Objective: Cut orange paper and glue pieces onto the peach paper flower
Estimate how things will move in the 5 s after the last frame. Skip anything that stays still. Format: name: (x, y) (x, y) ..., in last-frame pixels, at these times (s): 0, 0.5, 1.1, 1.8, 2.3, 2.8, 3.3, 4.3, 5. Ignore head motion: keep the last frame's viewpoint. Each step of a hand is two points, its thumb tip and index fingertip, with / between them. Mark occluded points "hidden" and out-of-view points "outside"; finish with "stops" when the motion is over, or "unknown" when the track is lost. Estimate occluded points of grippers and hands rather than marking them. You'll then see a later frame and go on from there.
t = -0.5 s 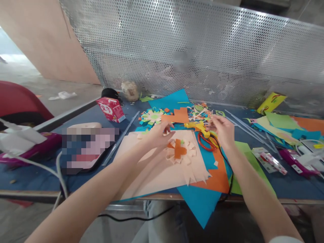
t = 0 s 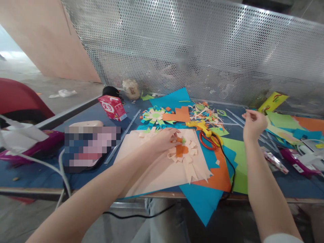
left hand: (180, 142)/(180, 134) (176, 138)/(180, 134) (176, 134)/(179, 131) (167, 123)/(167, 118) (175, 125)/(172, 119) (180, 129)/(177, 126) (178, 125)/(176, 127) (180, 128)/(177, 129) (180, 129)/(177, 131)

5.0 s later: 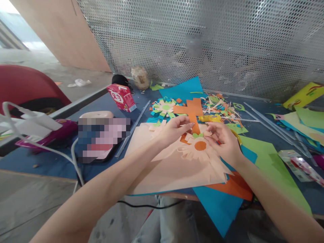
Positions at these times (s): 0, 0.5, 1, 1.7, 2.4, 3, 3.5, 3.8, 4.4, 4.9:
peach paper flower with orange center and strips: (199, 146) (200, 146) (202, 142) (206, 137) (205, 135) (204, 135) (203, 137) (202, 139) (202, 140) (198, 131)
left hand: (195, 124)/(191, 127) (194, 124)/(191, 126) (201, 140)/(200, 124) (195, 140)/(205, 139) (200, 137)/(201, 128) (201, 135)/(200, 123) (200, 134)/(200, 121) (202, 135)/(198, 119) (201, 133)/(198, 121) (195, 123)/(188, 112)
right hand: (207, 137)/(207, 126) (207, 137)/(207, 125) (211, 137)/(211, 131) (212, 144)/(207, 142) (207, 140)/(207, 137) (209, 136)/(211, 139) (209, 136)/(211, 137) (209, 136)/(211, 136) (208, 135)/(210, 134) (205, 136)/(209, 138)

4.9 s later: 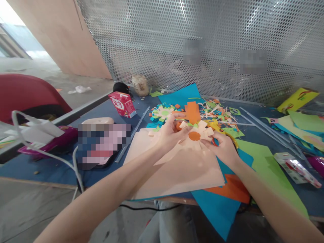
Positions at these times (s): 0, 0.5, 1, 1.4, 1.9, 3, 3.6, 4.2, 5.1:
peach paper flower with orange center and strips: (195, 136) (198, 132) (193, 122) (183, 114) stops
yellow hot glue gun: (213, 125) (213, 125) (213, 125) (212, 125) (223, 109) (215, 122) (211, 124) stops
left hand: (192, 128)/(185, 117) (191, 128)/(182, 109) (189, 127)/(184, 120) (182, 119)/(174, 116) (183, 119)/(175, 121) stops
right hand: (202, 140)/(206, 142) (207, 135)/(209, 138) (218, 129)/(217, 119) (216, 128)/(221, 128) (227, 120)/(227, 120) (214, 132)/(221, 125) (213, 134)/(218, 128) stops

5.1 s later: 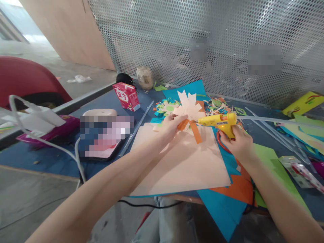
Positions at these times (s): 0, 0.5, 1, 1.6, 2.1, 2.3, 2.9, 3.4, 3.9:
peach paper flower with orange center and strips: (190, 113) (190, 114) (188, 112) (194, 114) (194, 114) (198, 120) (220, 134) (216, 131) (219, 135)
yellow hot glue gun: (220, 122) (218, 123) (220, 121) (225, 118) (222, 123) stops
left hand: (188, 116)/(183, 118) (189, 117)/(185, 118) (189, 116)/(187, 114) (191, 117)/(184, 119) (189, 116)/(187, 116) (193, 121)/(189, 122) (195, 113)/(199, 131) (205, 147)/(205, 133) (207, 146)/(212, 134)
right hand: (222, 132)/(226, 128) (220, 134)/(223, 129) (222, 132)/(225, 128) (227, 123)/(232, 126) (230, 123)/(234, 121) (223, 128)/(226, 118) (232, 137)/(226, 134) (223, 137)/(221, 136) (230, 137)/(225, 135)

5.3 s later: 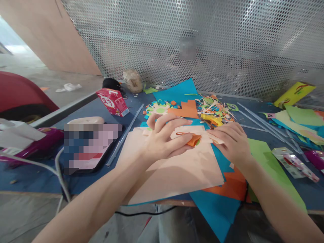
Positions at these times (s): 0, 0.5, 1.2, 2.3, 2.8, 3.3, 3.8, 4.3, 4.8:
peach paper flower with orange center and strips: (199, 136) (199, 137) (197, 143) (196, 143) (196, 141) (201, 133) (203, 130) stops
left hand: (192, 147)/(190, 138) (190, 144)/(190, 136) (189, 126)/(194, 120) (189, 128)/(192, 121) (191, 128)/(192, 117) (180, 119)/(187, 120) (192, 139)/(191, 131) (193, 139)/(190, 132) (194, 143)/(192, 132)
right hand: (212, 137)/(207, 134) (211, 139)/(206, 137) (205, 142)/(217, 149) (204, 141)/(220, 147) (204, 140)/(220, 147) (211, 137)/(204, 135) (215, 134)/(207, 130) (212, 137)/(206, 134) (213, 135)/(206, 132)

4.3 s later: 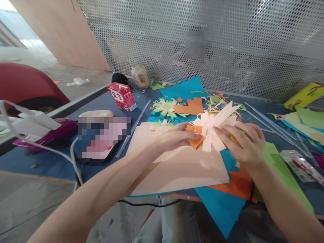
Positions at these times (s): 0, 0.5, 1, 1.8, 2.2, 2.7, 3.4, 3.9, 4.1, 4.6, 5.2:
peach paper flower with orange center and strips: (211, 128) (211, 128) (212, 127) (202, 137) (201, 139) (201, 139) (199, 143) (199, 144) (199, 144) (199, 143) (201, 134)
left hand: (201, 137)/(198, 129) (202, 140)/(199, 130) (205, 143)/(200, 132) (194, 118)/(194, 117) (194, 118)/(193, 121) (195, 120)/(193, 119) (196, 122)/(196, 123) (195, 121)/(196, 123) (195, 121)/(196, 122) (191, 113)/(194, 116) (197, 128)/(198, 118)
right hand: (219, 135)/(213, 132) (221, 134)/(213, 130) (224, 132)/(215, 129) (210, 138)/(214, 143) (209, 139)/(215, 145) (209, 140)/(218, 146) (208, 143)/(219, 149) (207, 144)/(218, 151) (206, 144)/(216, 151) (206, 143)/(215, 149) (212, 137)/(211, 140)

